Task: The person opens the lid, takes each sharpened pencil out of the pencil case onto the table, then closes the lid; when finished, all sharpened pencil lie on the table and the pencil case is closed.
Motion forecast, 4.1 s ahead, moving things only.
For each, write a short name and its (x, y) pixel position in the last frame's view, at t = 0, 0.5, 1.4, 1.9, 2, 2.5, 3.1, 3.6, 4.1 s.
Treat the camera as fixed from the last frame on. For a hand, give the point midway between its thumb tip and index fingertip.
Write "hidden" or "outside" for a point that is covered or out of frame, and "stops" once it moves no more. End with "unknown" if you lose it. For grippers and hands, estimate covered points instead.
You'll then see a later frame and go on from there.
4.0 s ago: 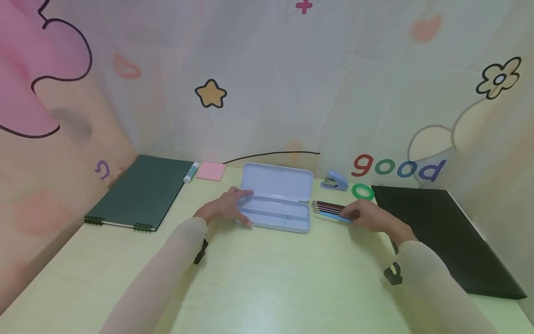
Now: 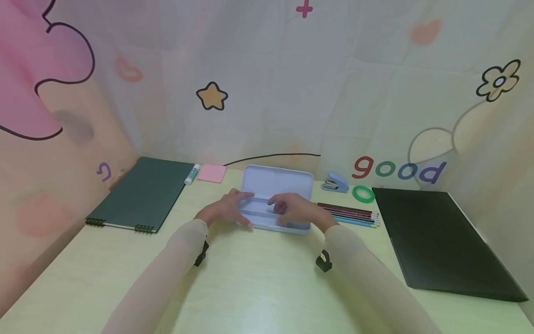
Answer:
red pencil: hidden hidden (266, 212) (266, 212) (266, 212) (269, 212) (271, 203) (289, 203) (314, 210)
right hand: (275, 211) (271, 212) (271, 213) (271, 213) (271, 212) (272, 211) (276, 205) (292, 205) (316, 210)

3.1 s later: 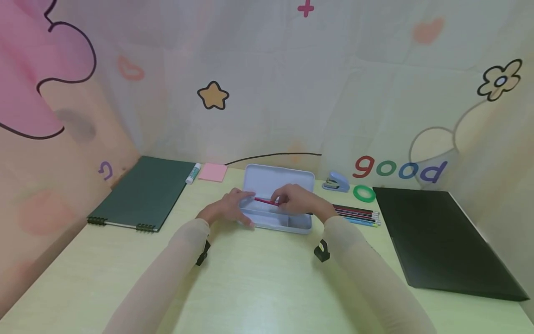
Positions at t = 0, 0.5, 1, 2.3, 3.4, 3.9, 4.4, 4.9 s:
red pencil: (272, 202) (289, 202) (315, 209) (340, 224) (344, 222) (343, 222) (354, 224) (354, 224)
right hand: (277, 204) (293, 204) (317, 209) (340, 222) (347, 216) (344, 215) (335, 207) (313, 181)

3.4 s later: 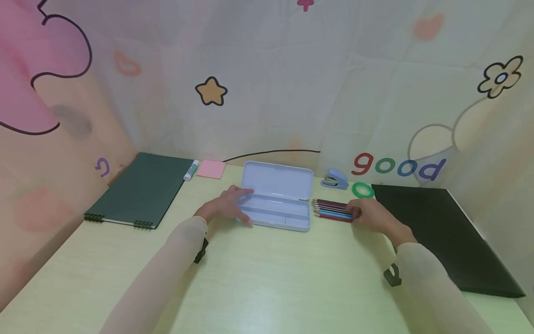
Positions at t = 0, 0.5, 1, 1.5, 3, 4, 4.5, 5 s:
left hand: (257, 203) (257, 203) (257, 203) (257, 203) (253, 205) (264, 202) (271, 205) (271, 207)
right hand: (346, 214) (343, 213) (333, 204) (312, 178) (302, 193) (296, 214) (294, 221) unknown

